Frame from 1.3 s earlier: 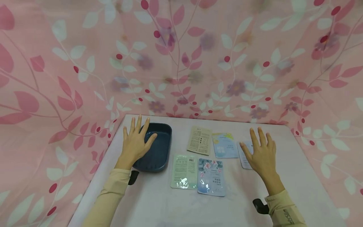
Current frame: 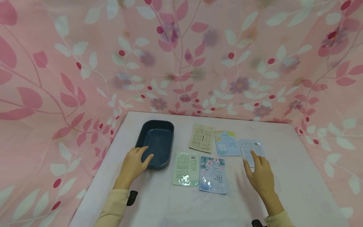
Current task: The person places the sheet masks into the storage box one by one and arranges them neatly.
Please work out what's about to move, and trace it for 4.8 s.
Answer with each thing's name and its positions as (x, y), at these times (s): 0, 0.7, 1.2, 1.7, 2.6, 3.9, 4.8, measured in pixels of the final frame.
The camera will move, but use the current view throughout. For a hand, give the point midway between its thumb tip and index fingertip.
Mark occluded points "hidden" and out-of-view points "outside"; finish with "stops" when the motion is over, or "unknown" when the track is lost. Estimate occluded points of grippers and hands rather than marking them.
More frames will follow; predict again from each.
blue floral sheet mask packet: (213, 175) (213, 175) (213, 175) (213, 175) (212, 175) (206, 158) (191, 142)
left hand: (149, 152) (145, 165) stops
right hand: (248, 158) (239, 176) (234, 188) (229, 191) (223, 190) (210, 159) (195, 142)

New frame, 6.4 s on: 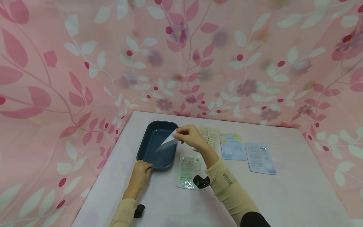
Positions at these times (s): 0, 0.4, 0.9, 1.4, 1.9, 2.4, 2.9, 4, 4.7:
blue floral sheet mask packet: (169, 140) (167, 145) (171, 149) (169, 150) (163, 149) (160, 149) (160, 149) (158, 152) (158, 152)
right hand: (173, 135) (170, 142) (172, 146) (173, 149) (169, 152) (166, 154) (166, 155) (178, 155) (196, 163)

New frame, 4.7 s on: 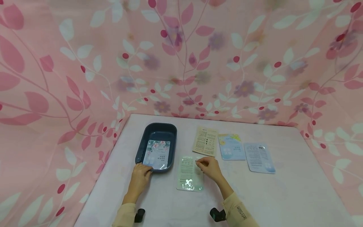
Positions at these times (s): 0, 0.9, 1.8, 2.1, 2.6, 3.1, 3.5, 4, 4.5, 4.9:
right hand: (196, 164) (205, 183) (199, 186) (198, 187) (198, 185) (199, 186) (199, 187) (199, 185) (200, 179) (200, 176)

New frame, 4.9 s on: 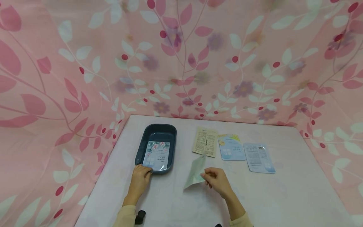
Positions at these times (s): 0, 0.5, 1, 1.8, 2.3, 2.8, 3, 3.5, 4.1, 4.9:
pale green sheet mask packet: (196, 172) (195, 168) (190, 158) (182, 151) (176, 149) (168, 151) (166, 151) (164, 152) (168, 153) (165, 151)
right hand: (200, 176) (197, 168) (193, 156) (183, 149) (176, 148) (169, 149) (167, 150) (164, 151) (169, 155) (170, 157)

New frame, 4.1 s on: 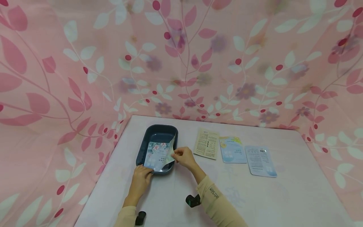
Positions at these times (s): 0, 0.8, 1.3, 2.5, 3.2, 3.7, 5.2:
pale green sheet mask packet: (169, 154) (166, 152) (162, 152) (160, 156) stops
right hand: (171, 156) (171, 158) (168, 158) (171, 164) (210, 169) (225, 169) (266, 176)

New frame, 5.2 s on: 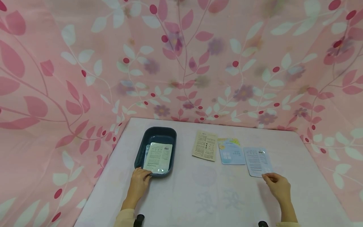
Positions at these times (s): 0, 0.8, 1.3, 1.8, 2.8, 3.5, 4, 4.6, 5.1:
right hand: (265, 177) (279, 178) (276, 178) (273, 178) (273, 177) (270, 180) (266, 184) (270, 176) (268, 165)

